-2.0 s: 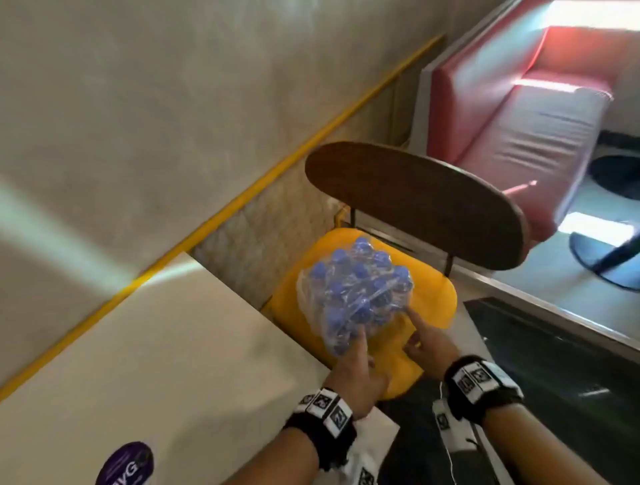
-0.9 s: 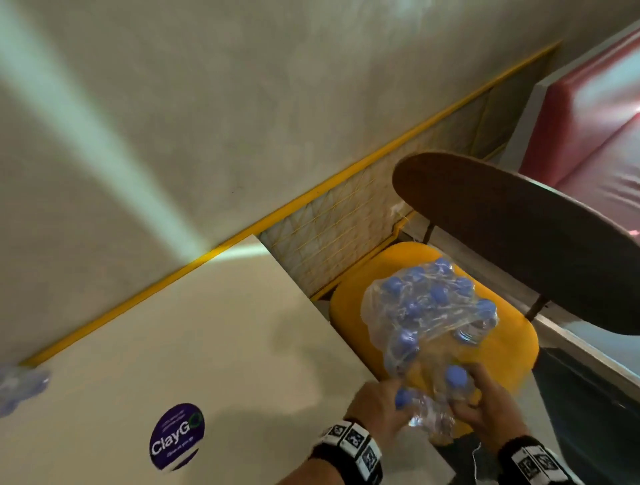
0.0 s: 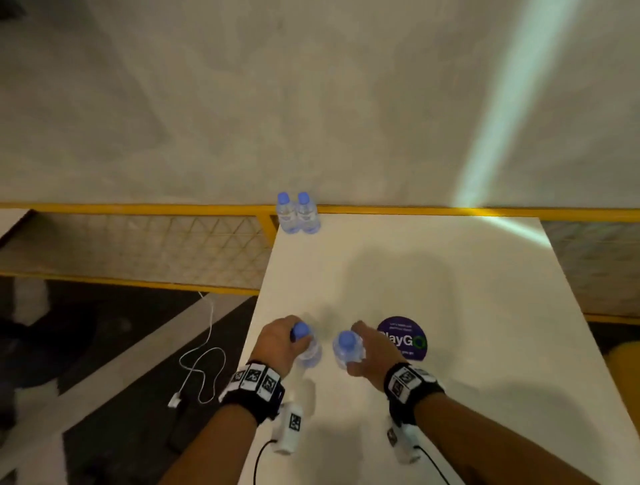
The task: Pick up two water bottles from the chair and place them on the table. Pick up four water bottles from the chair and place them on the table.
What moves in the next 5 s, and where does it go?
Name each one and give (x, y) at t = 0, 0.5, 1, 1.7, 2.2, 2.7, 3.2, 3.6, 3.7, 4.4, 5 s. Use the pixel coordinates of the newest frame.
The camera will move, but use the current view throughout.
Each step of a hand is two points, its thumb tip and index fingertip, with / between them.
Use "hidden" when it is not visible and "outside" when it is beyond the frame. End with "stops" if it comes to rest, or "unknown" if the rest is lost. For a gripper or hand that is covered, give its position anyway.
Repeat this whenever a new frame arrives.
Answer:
small water bottle with blue cap: (348, 349) (334, 332) stops
small water bottle with blue cap: outside outside outside outside outside outside (495, 400) (317, 388) (300, 385) (303, 361) (297, 357)
small water bottle with blue cap: outside outside outside outside outside outside outside (382, 394) (355, 387) (334, 366) (343, 366)
left hand: (310, 339)/(303, 333) (318, 335)/(301, 316) outside outside outside outside (521, 440)/(505, 391) (332, 411)/(320, 384) (317, 406)/(305, 383) (318, 379)/(306, 362) outside/(547, 478)
right hand: (346, 370)/(352, 344) (345, 364)/(367, 327) outside outside outside outside outside (375, 419)/(376, 388) (349, 413)/(352, 380) (328, 394)/(349, 362) outside

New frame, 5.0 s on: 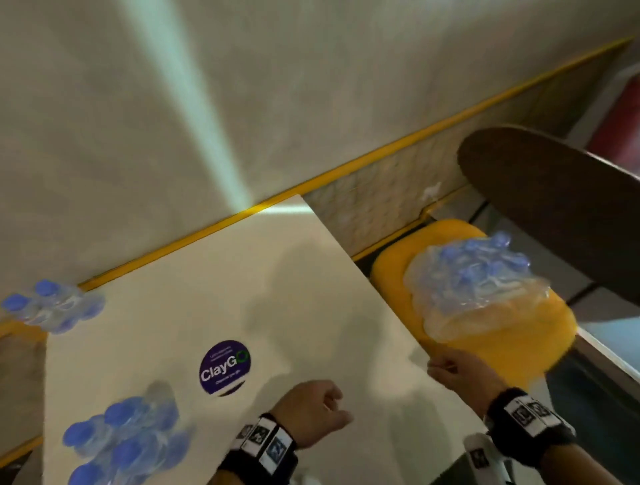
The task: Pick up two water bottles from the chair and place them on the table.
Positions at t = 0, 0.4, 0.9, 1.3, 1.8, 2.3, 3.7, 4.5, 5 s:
small water bottle with blue cap: hidden (462, 284) (472, 282) (482, 319) (263, 410) (147, 409) (147, 403) stops
small water bottle with blue cap: hidden (493, 276) (503, 282) (514, 318) (342, 395) (197, 400) (178, 431) stops
small water bottle with blue cap: hidden (520, 267) (520, 267) (520, 267) (520, 267) (520, 267) (520, 267) (520, 267) (497, 276)
left hand: (353, 418)/(342, 403) (508, 351)/(479, 319) (483, 308)/(465, 291) (488, 339)/(482, 321) (288, 427)/(270, 388) (172, 411)/(160, 401) (315, 376)/(317, 353) (493, 307)/(484, 304) (456, 287)/(442, 275)
right hand: (430, 375)/(434, 376) (491, 311)/(497, 306) (473, 292)/(478, 287) (491, 338)/(506, 307) (340, 426)/(337, 376) (202, 420)/(205, 379) (364, 390)/(367, 378) (497, 293)/(500, 287) (479, 287)/(497, 273)

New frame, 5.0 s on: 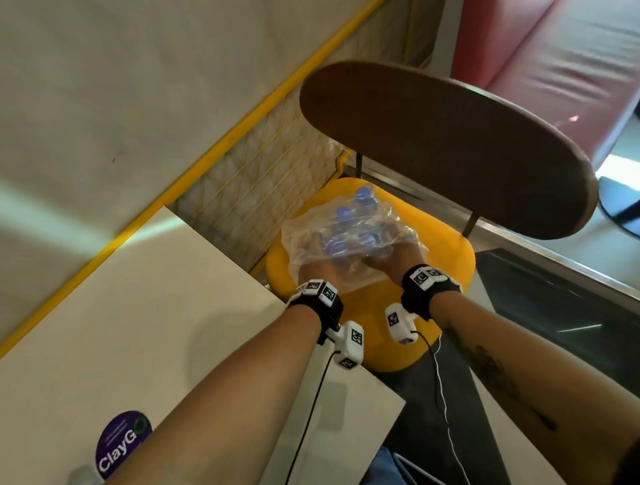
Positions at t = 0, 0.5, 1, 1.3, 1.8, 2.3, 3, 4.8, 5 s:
small water bottle with blue cap: (335, 250) (357, 322) (78, 471) outside outside outside outside outside hidden
small water bottle with blue cap: (374, 243) (390, 290) (234, 438) outside outside outside stops
small water bottle with blue cap: (344, 220) (344, 220) (344, 220) (344, 220) (344, 220) (344, 220) (344, 220) (96, 447) (70, 465)
small water bottle with blue cap: (365, 202) (365, 202) (365, 202) (365, 202) (365, 202) (365, 202) (365, 202) hidden outside
left hand: (341, 267)/(328, 256) (368, 347)/(358, 305) (102, 478)/(83, 474) outside outside outside/(35, 468) (397, 350)/(378, 307) (113, 466)/(103, 440) (79, 475)/(69, 461)
right hand: (362, 259)/(380, 234) (391, 306)/(400, 280) (235, 461)/(244, 432) outside outside outside/(122, 484) (378, 265)/(372, 254) unknown

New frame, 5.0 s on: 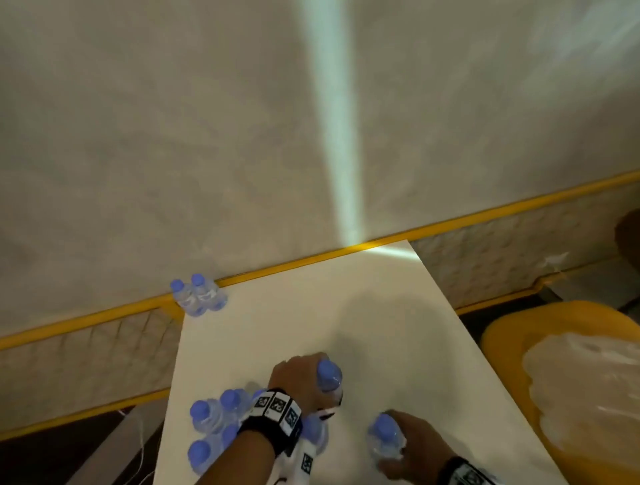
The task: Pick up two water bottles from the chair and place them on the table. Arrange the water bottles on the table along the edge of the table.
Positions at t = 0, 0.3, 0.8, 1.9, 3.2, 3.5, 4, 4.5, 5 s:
small water bottle with blue cap: (208, 416) (208, 416) (208, 416) (208, 416) (211, 316) (210, 313) stops
small water bottle with blue cap: (236, 404) (236, 404) (236, 404) (236, 404) (236, 404) (236, 404) (236, 404) (237, 407) (226, 351)
small water bottle with blue cap: (205, 455) (205, 455) (205, 455) (205, 458) (186, 317) stops
small water bottle with blue cap: (232, 436) (232, 436) (232, 436) (232, 436) (232, 436) (232, 436) (232, 436) (233, 450) (225, 391)
small water bottle with blue cap: (329, 378) (328, 387) (317, 384) stops
small water bottle with blue cap: (386, 437) (344, 421) (334, 429) hidden hidden hidden hidden (332, 424) (332, 424)
left hand: (339, 390)/(328, 375) (326, 409)/(324, 391) (316, 407)/(313, 383) (193, 453)/(194, 440) (174, 305)/(177, 303) (179, 308)/(175, 295) (221, 397)/(233, 381) (224, 412)/(229, 404) (220, 346)/(219, 335)
right hand: (377, 472)/(375, 434) (337, 446)/(341, 421) (320, 466)/(346, 408) (201, 411)/(201, 403) (190, 291)/(197, 300) (196, 313)/(204, 297) (218, 422)/(219, 415) (228, 436)/(227, 429) (222, 381)/(225, 375)

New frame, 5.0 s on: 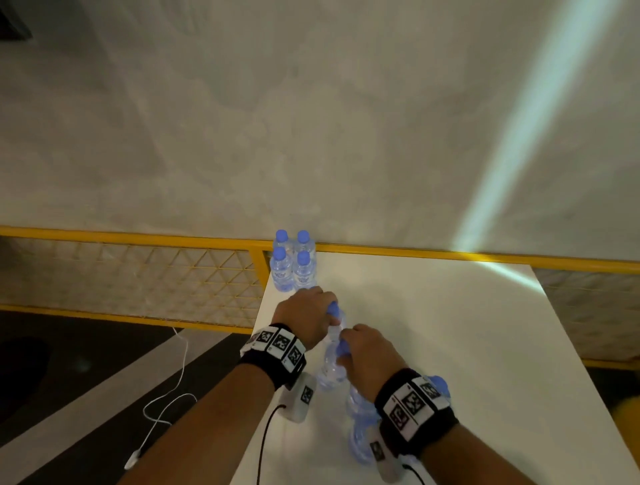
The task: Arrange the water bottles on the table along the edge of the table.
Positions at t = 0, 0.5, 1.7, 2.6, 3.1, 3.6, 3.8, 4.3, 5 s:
small water bottle with blue cap: (335, 322) (331, 257) (327, 247) stops
small water bottle with blue cap: (335, 365) (341, 296) (327, 273) stops
small water bottle with blue cap: (361, 402) hidden hidden (370, 394) (366, 288) (353, 253) stops
small water bottle with blue cap: (364, 440) hidden hidden (362, 436) (367, 337) (358, 290) (353, 286) (352, 280) (354, 278)
left hand: (336, 316)/(334, 304) (331, 252)/(329, 243) (349, 299)/(354, 289) (361, 390)/(365, 378) (365, 279)/(365, 267) (344, 251)/(346, 250) (346, 250)/(346, 250) (350, 250)/(350, 243) (418, 375)/(410, 370)
right hand: (340, 356)/(341, 350) (343, 278)/(345, 273) (350, 323)/(350, 315) (371, 427)/(369, 407) (369, 324)/(376, 323) (361, 275)/(361, 272) (356, 271)/(356, 265) (354, 270)/(360, 252) (406, 408)/(394, 394)

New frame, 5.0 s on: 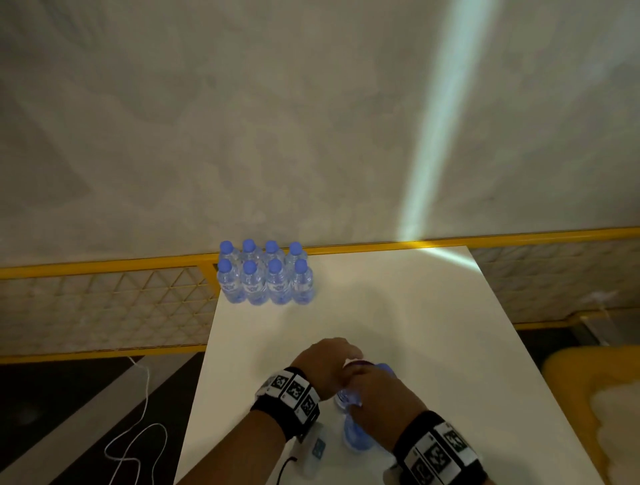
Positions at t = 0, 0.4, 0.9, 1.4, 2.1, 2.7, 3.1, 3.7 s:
small water bottle with blue cap: (346, 397) (355, 393) (343, 315) (325, 257) (321, 253) stops
small water bottle with blue cap: (358, 433) (355, 437) (343, 377) (335, 299) (323, 285) (326, 277) stops
small water bottle with blue cap: (385, 373) (385, 373) (385, 373) (385, 373) (385, 373) (385, 373) (388, 389) (379, 317)
small water bottle with blue cap: (402, 425) (402, 425) hidden hidden hidden hidden (390, 430) (388, 430)
left hand: (363, 367)/(358, 363) (350, 397)/(350, 386) (344, 307)/(341, 294) (322, 251)/(323, 246) (321, 251)/(320, 247) (350, 296)/(350, 279) (382, 402)/(388, 386) (376, 306)/(381, 295)
right hand: (352, 400)/(342, 389) (372, 438)/(354, 410) (350, 361)/(349, 353) (335, 287)/(336, 278) (324, 265)/(323, 259) (359, 341)/(361, 327) (389, 419)/(378, 403) (392, 430)/(386, 414)

